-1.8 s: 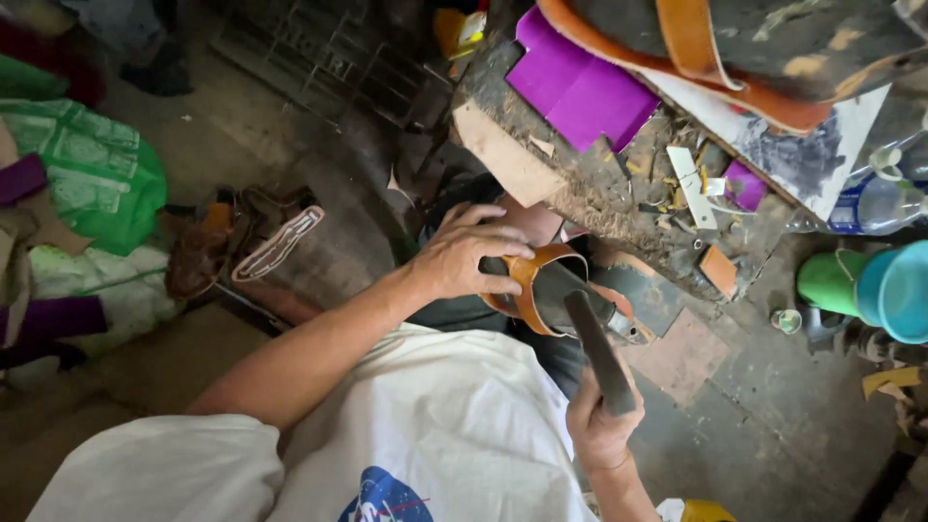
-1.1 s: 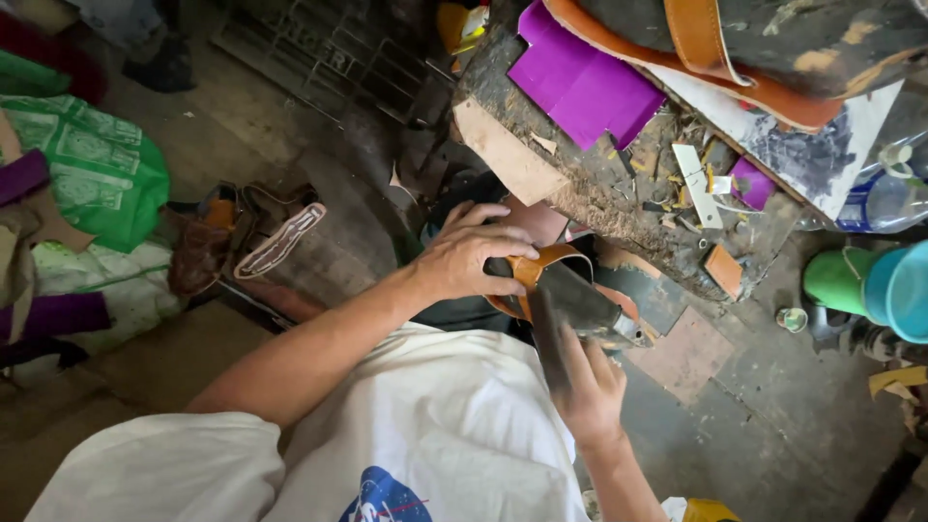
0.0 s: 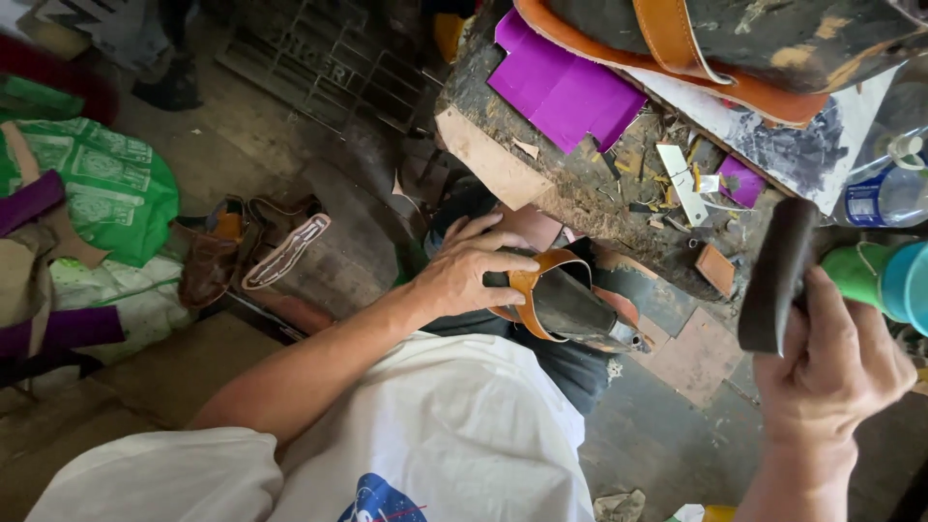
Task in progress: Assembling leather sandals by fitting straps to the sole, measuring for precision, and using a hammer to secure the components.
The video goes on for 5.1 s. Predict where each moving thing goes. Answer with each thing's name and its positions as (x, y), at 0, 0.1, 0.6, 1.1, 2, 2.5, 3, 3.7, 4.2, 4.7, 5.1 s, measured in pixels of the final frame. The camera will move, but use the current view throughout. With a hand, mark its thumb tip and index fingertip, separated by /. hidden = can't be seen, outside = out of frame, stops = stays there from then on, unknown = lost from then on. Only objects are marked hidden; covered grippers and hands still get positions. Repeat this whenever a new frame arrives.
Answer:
cobbler's hammer with metal handle: (780, 278) (764, 261) (728, 205) (734, 200) (727, 200) (608, 305) (594, 277) (587, 294) (610, 368) (574, 341) (734, 227)
right hand: (799, 306)/(812, 274) (779, 288)/(795, 255) (746, 230)/(755, 195) (785, 256)/(809, 244) (748, 225)/(772, 205) (636, 358)/(637, 317) (595, 332)/(602, 296) (599, 344)/(601, 328) (611, 375)/(610, 348) (614, 367)/(601, 339) (770, 275)/(782, 219)

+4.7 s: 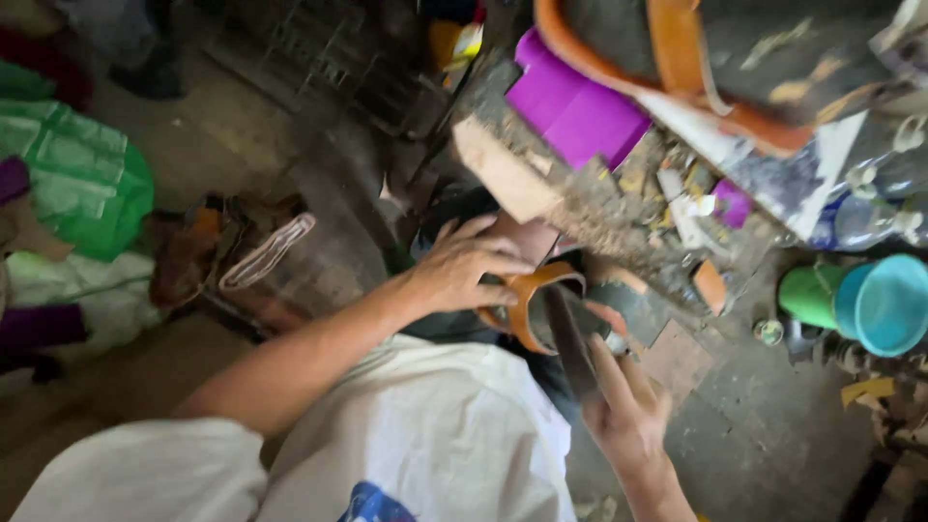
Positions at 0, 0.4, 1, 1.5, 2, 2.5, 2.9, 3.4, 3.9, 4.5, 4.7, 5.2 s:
cobbler's hammer with metal handle: (573, 345) (730, 239) (709, 197) (715, 202) stops
tan leather sandal on a dark shoe last: (539, 306) (552, 302) (552, 302) (540, 292) (561, 289) (559, 297) (560, 294) (560, 308) (535, 285) (545, 287) stops
left hand: (514, 298)/(530, 265) (516, 296)/(534, 264) (516, 293)/(533, 264) (520, 301)/(535, 268) (590, 230)/(592, 237) (653, 121)/(623, 147) (631, 116)/(614, 146) (651, 233)/(640, 252) (518, 256)/(525, 250) (520, 260)/(528, 254) (523, 263)/(533, 257) (523, 265)/(536, 261)
right hand: (611, 371)/(599, 344) (763, 285)/(774, 233) (735, 231)/(752, 202) (527, 300)/(545, 276) (533, 298)/(538, 277) (542, 301)/(545, 281) (539, 303)/(547, 283) (539, 299)/(550, 287) (519, 298)/(532, 273) stops

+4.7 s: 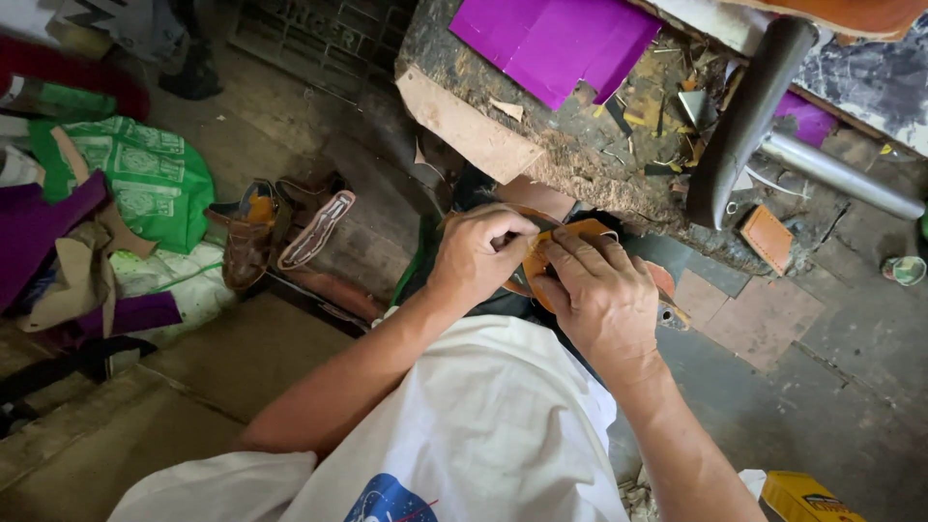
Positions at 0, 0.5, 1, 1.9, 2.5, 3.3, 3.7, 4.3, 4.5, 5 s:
cobbler's hammer with metal handle: (760, 135) (760, 135) (760, 135) (760, 152) (624, 304) (565, 281) (578, 269) (594, 257) stops
left hand: (530, 234)/(540, 226) (528, 237)/(540, 231) (529, 239)/(538, 218) (512, 238)/(514, 223) (514, 231)/(521, 231) (506, 233)/(509, 231) (511, 247)/(510, 246) (519, 253)/(521, 254) (524, 253)/(522, 249) (521, 246)/(520, 247)
right hand: (532, 273)/(545, 244) (534, 271)/(547, 243) (526, 272)/(538, 242) (824, 198)/(851, 171) (642, 357)/(645, 341) (576, 325)/(588, 288) (592, 320)/(596, 291) (603, 315)/(596, 292) stops

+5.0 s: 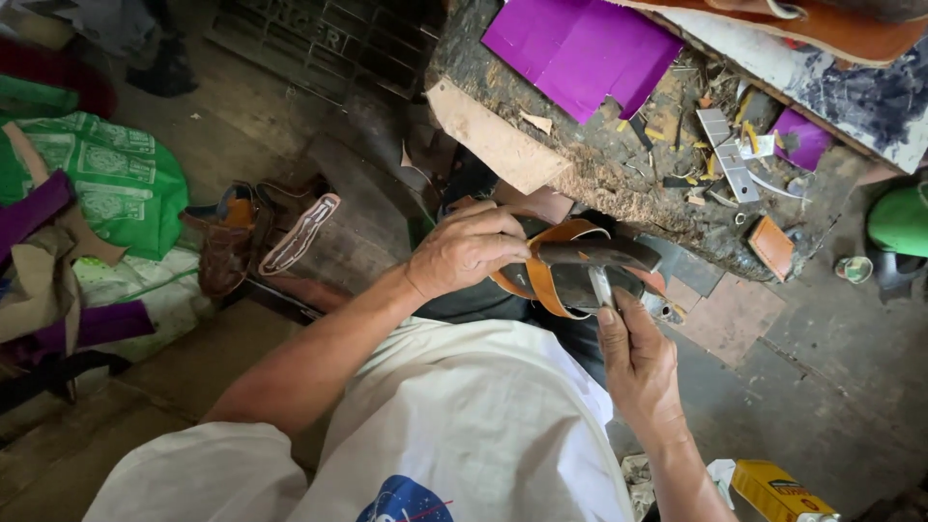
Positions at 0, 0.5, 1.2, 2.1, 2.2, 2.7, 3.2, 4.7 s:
cobbler's hammer with metal handle: (597, 261) (598, 261) (570, 285) (603, 287) (568, 271) (577, 279) (610, 306) (580, 286)
left hand: (529, 250)/(528, 252) (529, 251)/(525, 250) (521, 252)/(520, 250) (521, 253)/(519, 232) (523, 253)/(522, 237) (521, 248)/(521, 239) (507, 239)/(524, 237) (505, 236)/(521, 236)
right hand: (606, 317)/(601, 294) (605, 318)/(603, 295) (582, 334)/(593, 305) (596, 336)/(606, 323) (582, 323)/(588, 325) (584, 333)/(592, 328) (600, 343)/(600, 346) (573, 325)/(583, 302)

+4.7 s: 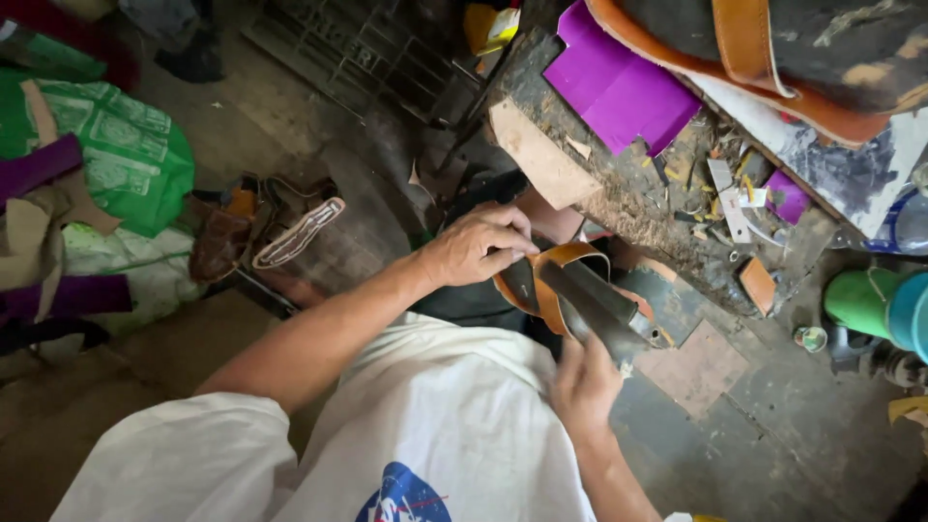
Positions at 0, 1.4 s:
cobbler's hammer with metal handle: (583, 304) (849, 263)
tan leather sandal on a dark shoe last: (563, 290) (585, 285)
left hand: (520, 249)/(535, 251) (540, 299)/(572, 245)
right hand: (574, 339)/(584, 320) (871, 314)/(899, 286)

